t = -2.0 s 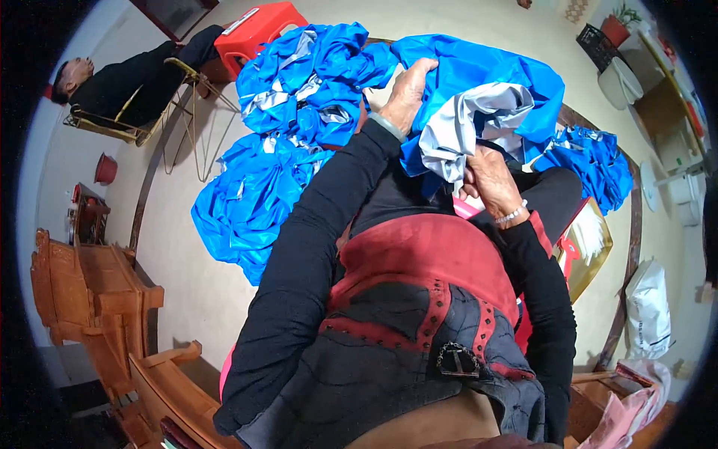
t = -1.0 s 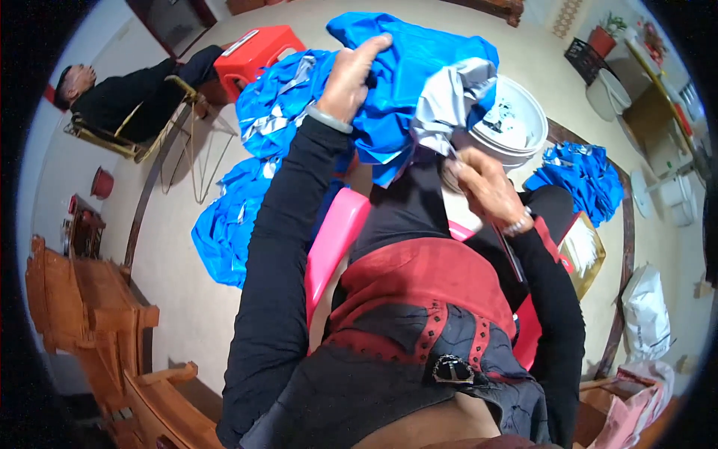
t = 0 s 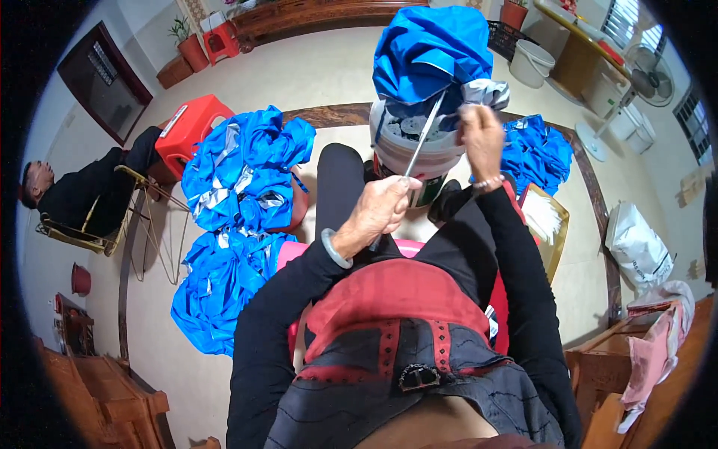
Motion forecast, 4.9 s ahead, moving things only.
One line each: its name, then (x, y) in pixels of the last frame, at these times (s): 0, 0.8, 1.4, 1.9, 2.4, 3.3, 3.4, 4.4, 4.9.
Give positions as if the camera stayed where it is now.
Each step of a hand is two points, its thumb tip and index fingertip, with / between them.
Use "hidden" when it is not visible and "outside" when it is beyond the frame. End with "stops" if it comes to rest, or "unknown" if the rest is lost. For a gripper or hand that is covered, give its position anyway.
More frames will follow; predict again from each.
blue and silver folding umbrella: (432, 58) (427, 65) (460, 98) (436, 78) (473, 85) (454, 46) (472, 23) outside outside
left hand: (405, 180)/(418, 190) (372, 180)/(384, 180) (401, 197)/(415, 198) (379, 172)/(406, 171) (391, 186)/(419, 184) (431, 185)/(444, 184) (436, 183)/(448, 180) (434, 247)/(456, 245) (414, 234)/(442, 227)
right hand: (469, 106)/(463, 113) (523, 80)/(527, 68) (499, 43)/(496, 37) (435, 161)/(428, 151) (450, 99)/(439, 90) (470, 50)/(463, 56) (480, 29)/(472, 34) outside (521, 8)/(511, 9)

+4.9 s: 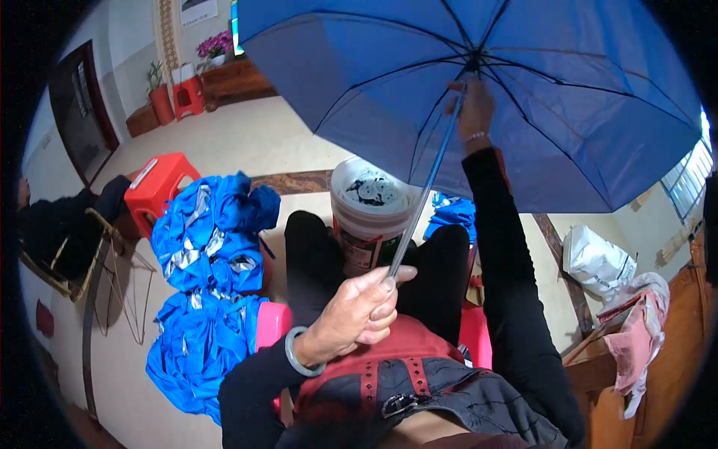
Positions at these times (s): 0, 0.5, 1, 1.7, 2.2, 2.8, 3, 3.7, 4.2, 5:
blue and silver folding umbrella: (475, 59) (474, 53) (425, 93) (372, 164) (385, 168) (395, 172) (390, 174) (394, 207) (381, 186) (386, 167)
left hand: (392, 282)/(413, 276) (375, 250)/(382, 237) (350, 262)/(355, 254) (349, 251)/(359, 249) (345, 255)/(350, 251) (349, 259)/(353, 259) (342, 257)/(345, 257) (338, 251)/(348, 248) (339, 254)/(348, 253) (316, 238)/(327, 234)
right hand: (472, 77)/(463, 79) (480, 76)/(475, 67) (449, 47)/(446, 52) (362, 239)/(360, 229) (373, 304)/(367, 294) (367, 301)/(365, 294) (367, 302)/(363, 295) (381, 278)/(374, 267) (360, 280)/(349, 263) (396, 270)/(395, 266)

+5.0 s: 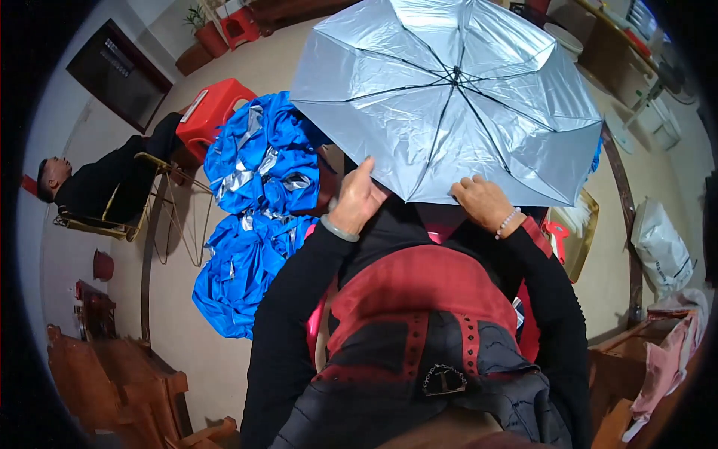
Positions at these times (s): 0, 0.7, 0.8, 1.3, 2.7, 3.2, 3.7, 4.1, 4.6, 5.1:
blue and silver folding umbrella: (454, 81) (449, 83) (451, 80) (441, 81) (450, 98) (456, 123) (446, 110) (457, 87) (447, 127) (495, 160)
left hand: (372, 156)/(386, 152) (381, 166)/(381, 164) (377, 160)/(377, 156) (379, 167)/(379, 166) (415, 204)/(412, 204) (350, 150)/(349, 149) (420, 211)/(422, 206) (381, 180)/(387, 177) (404, 171)/(416, 161) (461, 202)/(481, 190)
right hand: (461, 199)/(460, 194) (487, 204)/(490, 203) (488, 205)/(490, 204) (475, 205)/(476, 202) (493, 204)/(494, 202) (537, 195)/(535, 194) (458, 216)/(456, 210) (524, 190)/(524, 188) (471, 210)/(471, 205) (468, 208)/(464, 202)

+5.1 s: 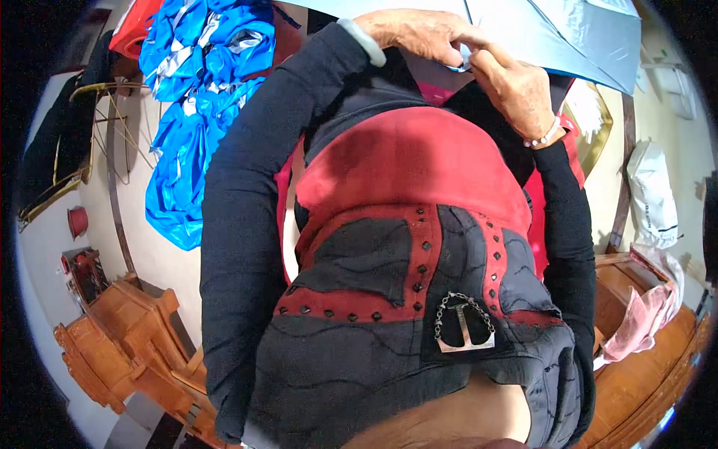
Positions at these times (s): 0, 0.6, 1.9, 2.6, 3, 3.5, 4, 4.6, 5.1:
blue and silver folding umbrella: (527, 22) (488, 5) outside outside outside outside outside outside outside
left hand: (475, 59)/(502, 51) (461, 78)/(484, 71) (397, 65)/(399, 56) (333, 15)/(329, 18) (421, 31)/(433, 19) (404, 30)/(407, 25) outside (434, 46)/(430, 33) (371, 25)/(372, 25)
right hand: (480, 70)/(477, 61) (483, 75)/(484, 70) (500, 79)/(506, 78) (582, 87)/(582, 87) (540, 89)/(549, 87) (534, 82)/(538, 78) (587, 90)/(590, 84) (515, 90)/(510, 76) (527, 87)/(525, 68)

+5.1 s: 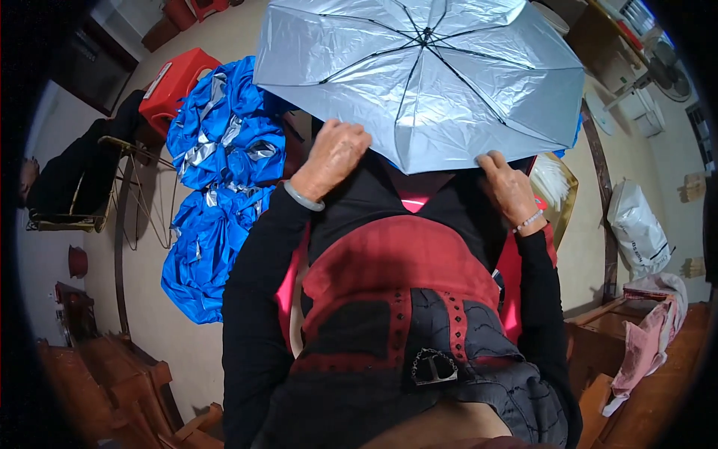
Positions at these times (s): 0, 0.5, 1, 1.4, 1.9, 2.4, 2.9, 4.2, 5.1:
red and white tagging gun: (541, 207) (541, 207) (541, 207) (541, 207) (541, 207) (538, 206) (575, 205) (403, 107) (400, 107)
left hand: (363, 147)/(363, 146) (375, 135)/(374, 126) (399, 137)/(387, 136) (383, 126)/(374, 123) (382, 126)/(372, 124) (381, 126)/(372, 123) (383, 126)/(374, 124) (380, 136)/(375, 121) (370, 135)/(365, 119)
right hand: (489, 181)/(485, 164) (513, 171)/(512, 166) (502, 175)/(502, 175) (533, 170)/(536, 158) (541, 204)/(546, 208) (521, 212)/(531, 212) (554, 204)/(564, 202) (390, 115)/(387, 115) (388, 117)/(386, 116)

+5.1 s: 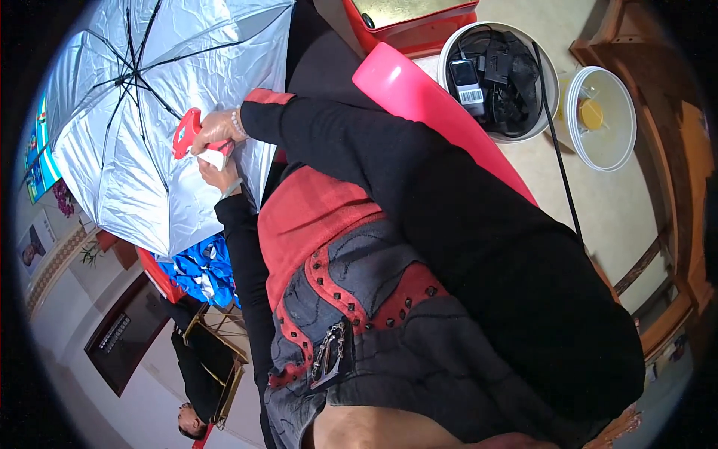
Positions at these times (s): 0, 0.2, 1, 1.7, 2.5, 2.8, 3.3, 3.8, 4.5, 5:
blue and silver folding umbrella: (133, 76) (134, 76) (133, 77) (133, 76) (123, 91) (155, 98) (199, 95) (184, 89) (193, 92) (192, 101)
red and white tagging gun: (191, 134) (189, 132) (192, 119) (197, 109) (193, 104) (202, 104) (215, 109) (218, 122) (227, 117) (226, 117)
left hand: (226, 146)/(210, 146) (226, 145)/(210, 146) (220, 142)/(207, 142) (221, 132)/(212, 137) (219, 126)/(224, 131) (217, 130)/(221, 135) (221, 129)/(230, 128) (220, 132)/(229, 128) (224, 130)/(237, 131) (221, 138)/(234, 139)
right hand: (194, 157)/(197, 153) (193, 155)/(197, 152) (192, 142)/(196, 139) (199, 134)/(201, 131) (203, 114)/(206, 117) (211, 116)/(211, 115) (226, 127)/(226, 126) (226, 138)/(226, 137) stops

